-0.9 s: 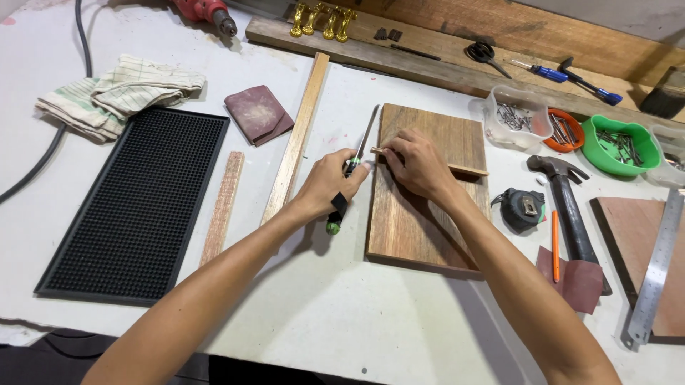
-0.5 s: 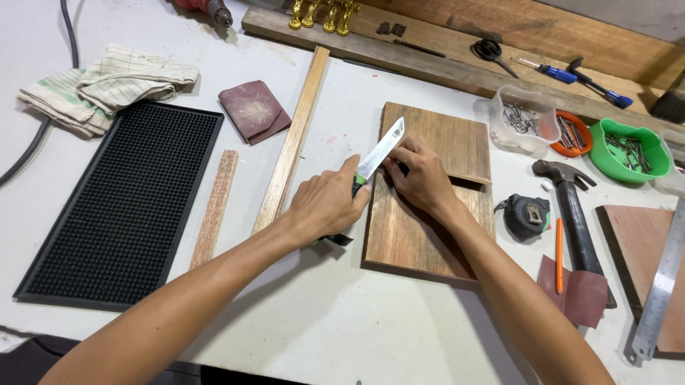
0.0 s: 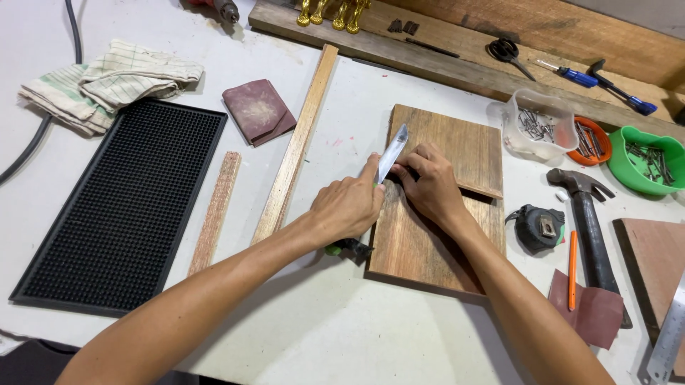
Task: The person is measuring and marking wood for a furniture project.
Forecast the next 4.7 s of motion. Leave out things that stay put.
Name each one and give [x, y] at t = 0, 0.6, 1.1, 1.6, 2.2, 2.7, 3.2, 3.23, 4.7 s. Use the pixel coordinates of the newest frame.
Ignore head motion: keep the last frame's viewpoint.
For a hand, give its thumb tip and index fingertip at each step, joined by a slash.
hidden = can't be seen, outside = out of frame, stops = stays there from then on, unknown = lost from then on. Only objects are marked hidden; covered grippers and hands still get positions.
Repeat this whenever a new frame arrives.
knife with green and black handle: [376, 186] [385, 192] [400, 205] [395, 197] [400, 180] [399, 195] [403, 190] [403, 190] [397, 193]
short thin wooden strip: [449, 183] [428, 241] [438, 239] [432, 232] [433, 231] [432, 233] [431, 236] [432, 236] [430, 230]
left hand: [379, 189]/[367, 157] [382, 197]/[390, 165] [403, 211]/[410, 195] [404, 203]/[413, 184] [409, 184]/[418, 167] [403, 203]/[411, 187] [412, 197]/[420, 180] [412, 198]/[421, 181] [400, 201]/[409, 185]
right hand: [392, 167]/[402, 167] [414, 191]/[422, 186] [435, 238]/[454, 168] [430, 232]/[438, 211] [431, 233]/[440, 216] [425, 222]/[444, 213] [425, 223]/[442, 216] [426, 224]/[443, 217] [426, 218]/[440, 211]

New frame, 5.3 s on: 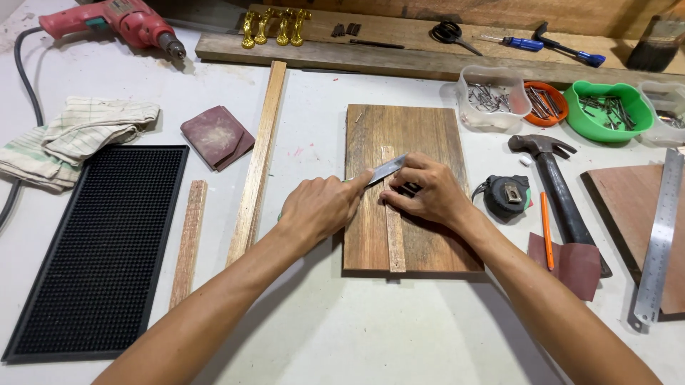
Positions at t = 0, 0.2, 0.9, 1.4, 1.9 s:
knife with green and black handle: [351, 188] [346, 176] [332, 183] [331, 195] [335, 183]
left hand: [360, 189]/[369, 172] [355, 183]/[361, 165] [333, 180]/[330, 196] [350, 199]/[363, 177] [355, 184]/[366, 164]
right hand: [385, 195]/[395, 186] [383, 196]/[394, 188] [384, 203]/[398, 192] [383, 198]/[396, 168] [381, 209]/[398, 158]

